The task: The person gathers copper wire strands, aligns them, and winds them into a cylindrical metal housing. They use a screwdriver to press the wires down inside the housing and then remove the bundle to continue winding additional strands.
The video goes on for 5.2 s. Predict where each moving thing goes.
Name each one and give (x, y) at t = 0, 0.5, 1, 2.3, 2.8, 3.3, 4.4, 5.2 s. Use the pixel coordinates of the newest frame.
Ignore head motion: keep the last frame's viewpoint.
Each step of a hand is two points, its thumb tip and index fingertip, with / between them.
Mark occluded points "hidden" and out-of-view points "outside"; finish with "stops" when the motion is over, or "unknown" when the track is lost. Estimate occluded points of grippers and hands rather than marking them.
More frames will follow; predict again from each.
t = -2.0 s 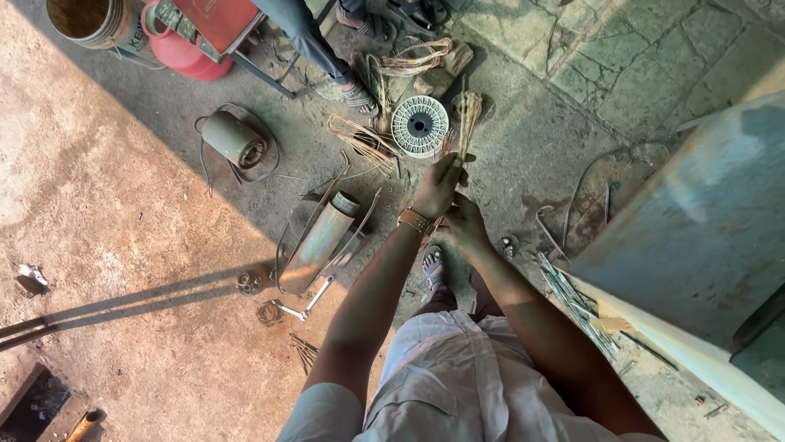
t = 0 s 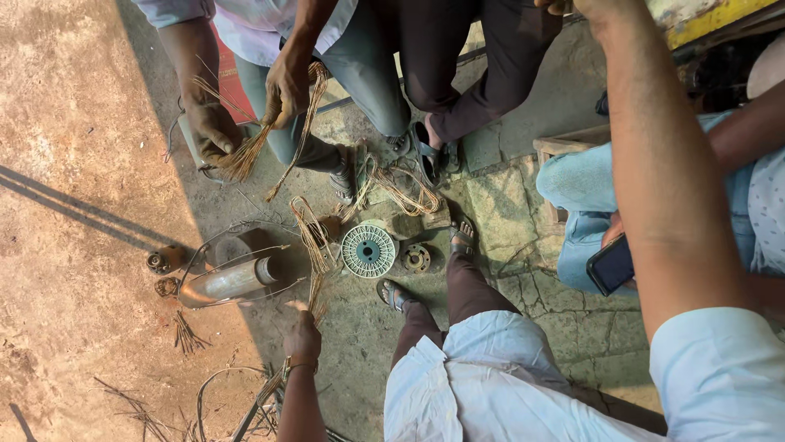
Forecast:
bundle of copper wire strands: (312, 307) (307, 317) (303, 311) (197, 426) outside (290, 432) (338, 430) (277, 434)
left hand: (311, 316)/(307, 308) (310, 322)/(310, 320) (306, 312)/(306, 316) (205, 435)/(212, 418) outside (294, 426)/(291, 413) (345, 419)/(342, 414) (295, 433)/(290, 428)

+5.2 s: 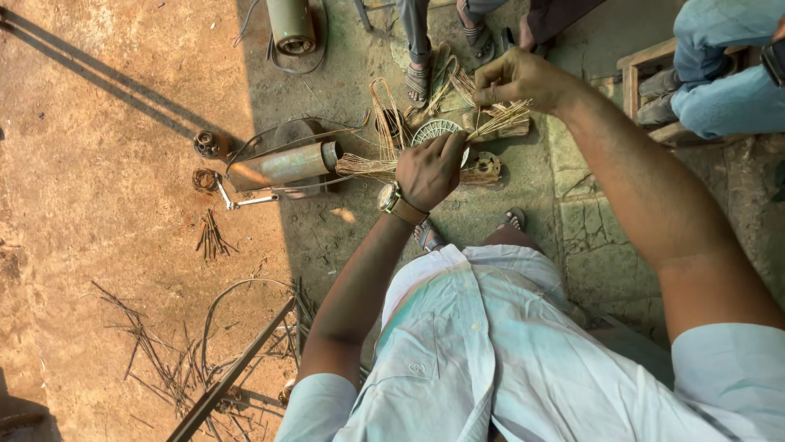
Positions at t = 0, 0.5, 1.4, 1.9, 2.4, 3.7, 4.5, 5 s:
bundle of copper wire strands: (442, 150) (372, 178) (361, 194) (378, 179) (373, 185) (387, 156) stops
left hand: (463, 150)/(465, 135) (394, 157)/(382, 119) (366, 156)/(347, 135) (380, 132)/(368, 105) (371, 140)/(362, 108) (402, 126)/(396, 92) (411, 123)/(410, 92) (413, 120)/(405, 89)
right hand: (473, 103)/(481, 107) (416, 127)/(418, 132) (369, 141)/(365, 139) (370, 97)/(365, 83) (352, 69)/(350, 70) (420, 110)/(415, 110) (413, 90)/(414, 80) (421, 102)/(417, 91)

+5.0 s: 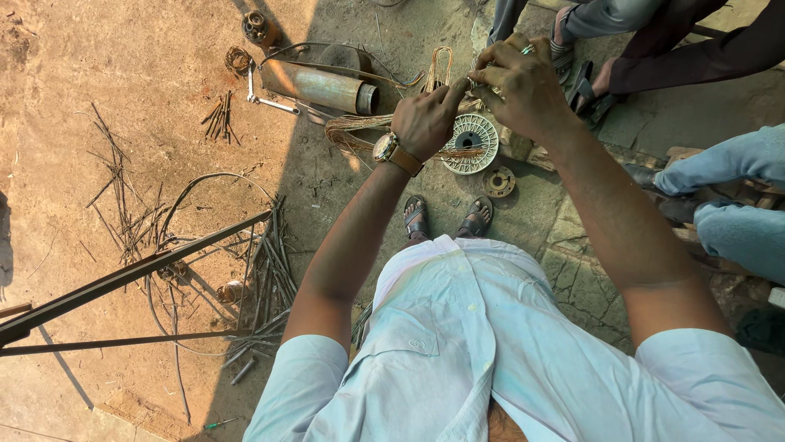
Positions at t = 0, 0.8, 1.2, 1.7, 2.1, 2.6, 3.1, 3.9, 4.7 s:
bundle of copper wire strands: (415, 125) (416, 119) (386, 133) (383, 113) (381, 97) (378, 76) (482, 167) (514, 151) (549, 166)
left hand: (459, 105)/(467, 71) (455, 101)/(470, 72) (436, 109)/(427, 73) (387, 111)/(386, 78) (370, 108)/(365, 85) (367, 76)/(369, 64) (471, 56)/(481, 53) (540, 52)/(549, 54) (567, 128)/(582, 123)
right hand: (474, 92)/(477, 79) (485, 98)/(477, 71) (444, 101)/(437, 75) (406, 95)/(404, 83) (394, 92)/(384, 79) (503, 148)/(499, 144) (507, 145)/(486, 139) (521, 157)/(513, 143) (564, 181)/(551, 165)

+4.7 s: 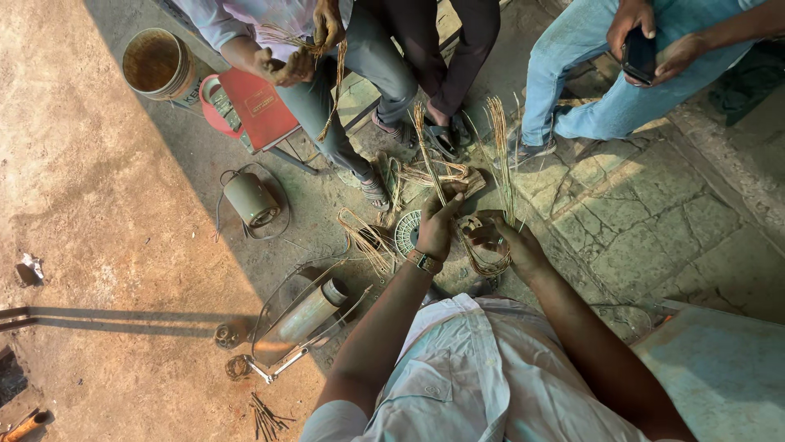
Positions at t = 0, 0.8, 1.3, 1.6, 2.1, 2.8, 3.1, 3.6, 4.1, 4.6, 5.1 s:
bundle of copper wire strands: (478, 221) (477, 199) (470, 217) (450, 245) (479, 294) (480, 351) (496, 354) (519, 376) outside outside outside
left hand: (457, 195)/(460, 182) (492, 203)/(502, 209) (487, 249)/(496, 242) (472, 280)/(479, 273) (482, 321)/(483, 309) (486, 361)/(481, 382) (505, 368)/(506, 378) (409, 375)/(416, 365) (411, 372)/(412, 357) (441, 415)/(445, 399) outside
right hand: (498, 218)/(478, 215) (483, 235)/(474, 221) (468, 289)/(452, 276) (445, 324)/(441, 317) (456, 350)/(453, 354) (457, 406)/(465, 413) (470, 400)/(475, 407) (507, 427)/(514, 430) outside outside outside

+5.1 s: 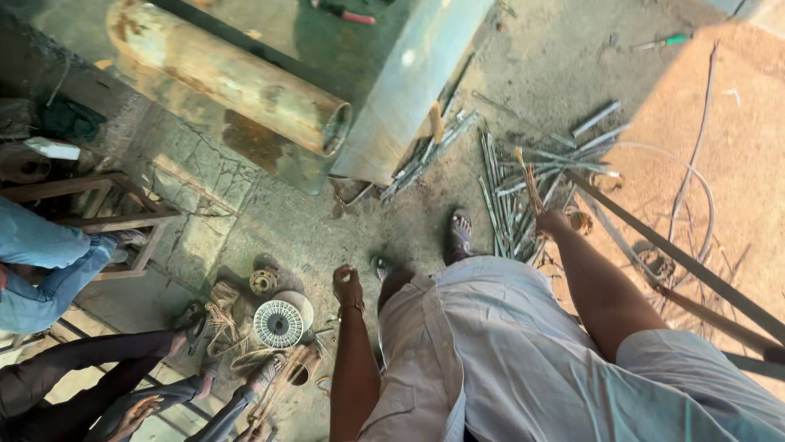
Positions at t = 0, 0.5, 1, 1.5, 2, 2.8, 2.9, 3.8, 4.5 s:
bundle of copper wire strands: (535, 199) (552, 224) (562, 224) outside hidden hidden hidden hidden hidden
rusty cylindrical metal housing: (227, 76) (227, 76) (227, 76) (227, 76) (227, 76) (227, 76) (227, 76) (179, 41) outside
left hand: (356, 258)/(347, 252) (377, 214)/(378, 223) (414, 169)/(407, 147) (381, 200)/(375, 202) (390, 226)/(382, 232) (296, 206)/(277, 207) (334, 159)/(297, 153) (225, 49)/(210, 40) outside
right hand: (526, 228)/(534, 226) (545, 240)/(543, 252) (546, 235)/(539, 242) outside unknown

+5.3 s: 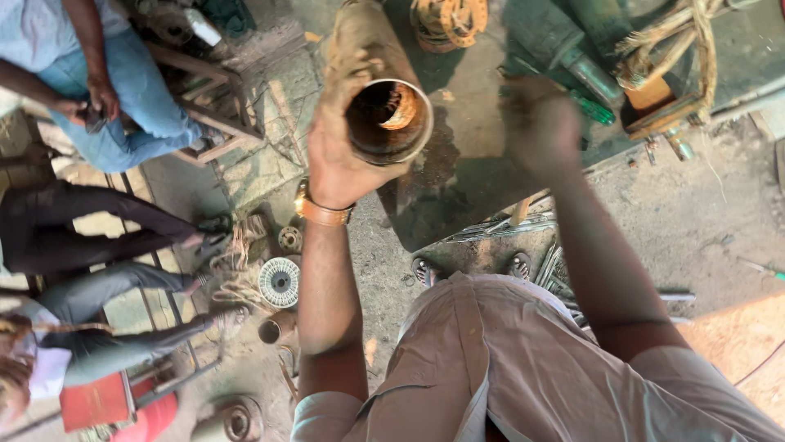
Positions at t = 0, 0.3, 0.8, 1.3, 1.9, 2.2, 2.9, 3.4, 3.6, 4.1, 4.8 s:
rusty cylindrical metal housing: (378, 80) (399, 89) (407, 88) (429, 81) (436, 81) (429, 81) (400, 89) (361, 91) (370, 99) (391, 97) (368, 113)
large green-handled screwdriver: (577, 98) (565, 83) (596, 112) (555, 191) (538, 180) (524, 180) (492, 183) (456, 175) (462, 185) (459, 186) (413, 185)
left hand: (419, 152)/(369, 78) (440, 157)/(406, 87) (445, 163)/(425, 93) (486, 159)/(490, 92) (498, 168)/(522, 104) (488, 157)/(494, 98) (449, 158)/(428, 102) (402, 150)/(344, 94) (412, 153)/(362, 100) (435, 163)/(408, 108) (402, 162)/(351, 111)
right hand: (513, 115)/(509, 87) (577, 109)/(595, 108) (608, 144)/(620, 131) (586, 218)/(575, 192) (549, 212)/(541, 180) (532, 219)/(530, 185) (509, 220)/(505, 187) (477, 207)/(473, 171) (484, 219)/(478, 181) (475, 214)/(468, 184) (434, 219)/(422, 207)

